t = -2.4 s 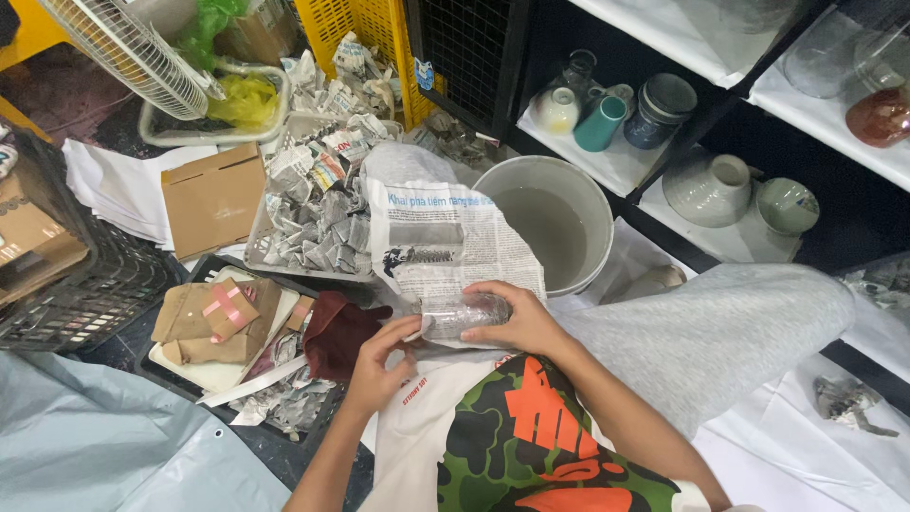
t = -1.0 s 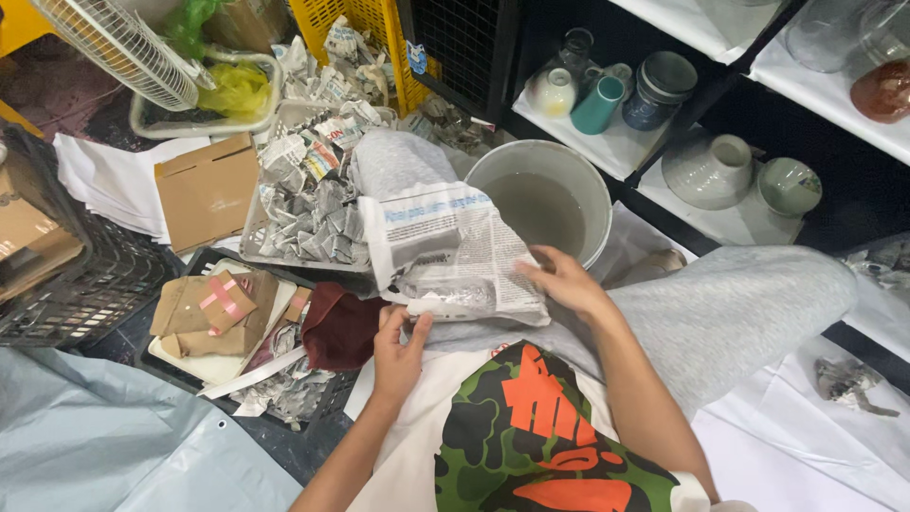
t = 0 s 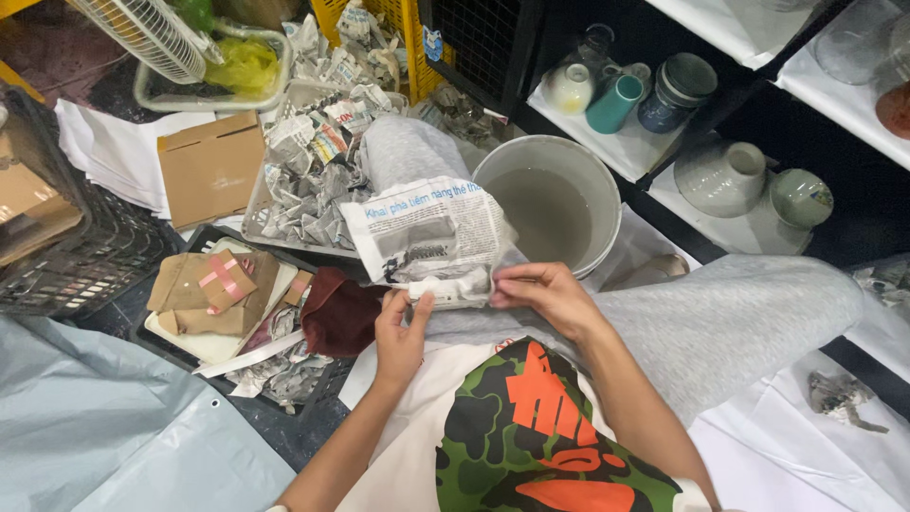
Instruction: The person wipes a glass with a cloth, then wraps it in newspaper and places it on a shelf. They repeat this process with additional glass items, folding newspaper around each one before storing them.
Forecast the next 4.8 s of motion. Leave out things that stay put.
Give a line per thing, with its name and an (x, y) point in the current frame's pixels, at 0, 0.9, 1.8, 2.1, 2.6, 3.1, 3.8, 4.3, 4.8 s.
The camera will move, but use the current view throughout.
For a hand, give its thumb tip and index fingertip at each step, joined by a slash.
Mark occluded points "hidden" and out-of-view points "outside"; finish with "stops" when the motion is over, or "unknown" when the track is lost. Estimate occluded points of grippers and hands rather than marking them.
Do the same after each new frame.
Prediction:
newspaper sheet with blue headline: (434, 245) (444, 246) (443, 251) (453, 260) (445, 261) (457, 261) (452, 266) (466, 262) (462, 268)
left hand: (430, 300)/(430, 293) (431, 293)/(444, 285) (409, 291)/(407, 282) (426, 300)/(430, 294) (450, 302)/(443, 285) (450, 294)/(446, 288) (412, 258)/(417, 246) (418, 262)/(407, 259) (420, 259)/(413, 251)
right hand: (507, 284)/(498, 281) (472, 279)/(467, 267) (482, 275)/(478, 260) (480, 275)/(476, 262) (482, 260)/(476, 251) (469, 302)/(486, 245) (488, 302)/(489, 265) (487, 289)/(492, 252) (491, 282)/(492, 254)

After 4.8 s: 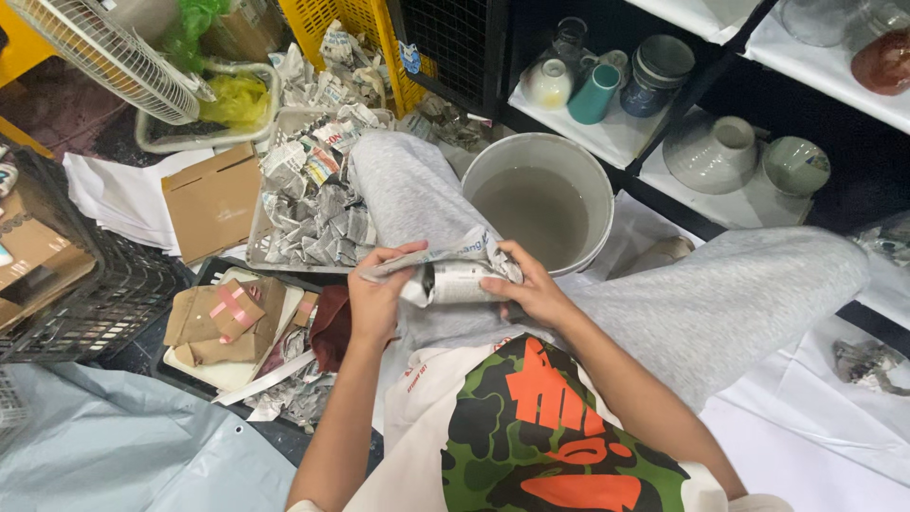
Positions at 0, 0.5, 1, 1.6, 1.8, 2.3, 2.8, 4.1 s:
newspaper sheet with blue headline: (455, 273) (474, 274) (473, 277) (479, 292) (483, 291) (480, 293) (476, 300) (494, 272)
left hand: (413, 269)/(405, 261) (456, 308)/(445, 279) (430, 299)/(440, 281) (463, 330)/(477, 288) (488, 320)/(488, 286) (486, 319)/(486, 291) (478, 328)/(480, 306) (486, 261)/(487, 256)
right hand: (485, 283)/(484, 256) (491, 284)/(492, 259) (489, 281)/(487, 263) (491, 273)/(483, 270) (500, 272)/(487, 258) (491, 277)/(489, 275) (496, 282)/(479, 272) (508, 266)/(494, 251)

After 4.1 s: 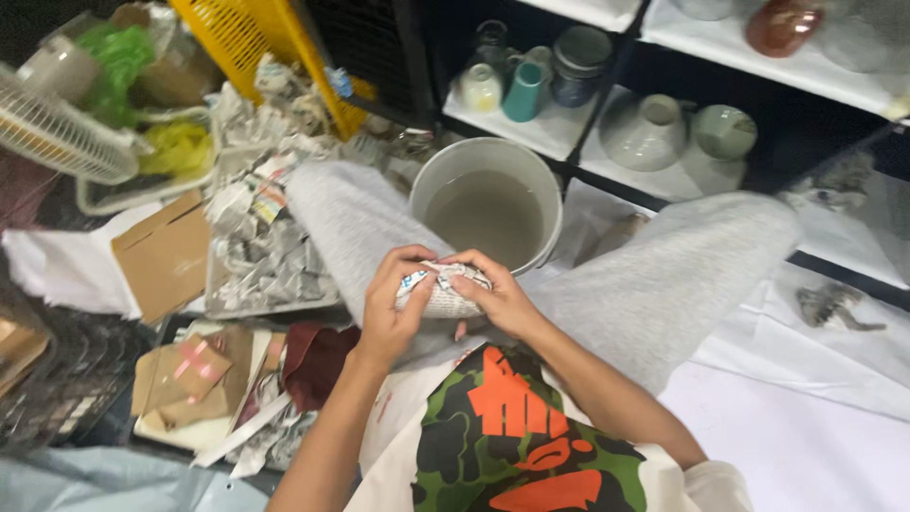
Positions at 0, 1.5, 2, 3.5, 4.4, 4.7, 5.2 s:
newspaper sheet with blue headline: (442, 289) (470, 275) (479, 270) (888, 255) hidden hidden hidden
left hand: (430, 281)/(430, 275) (463, 271)/(467, 262) (476, 288)/(471, 243) (558, 223)/(560, 219) (503, 271)/(503, 266) (500, 265)/(500, 261) (502, 261)/(506, 252)
right hand: (455, 280)/(441, 268) (480, 271)/(472, 260) (496, 257)/(488, 251) (877, 232)/(893, 230) (885, 221)/(894, 228) (855, 234)/(872, 230) (850, 219)/(872, 217)

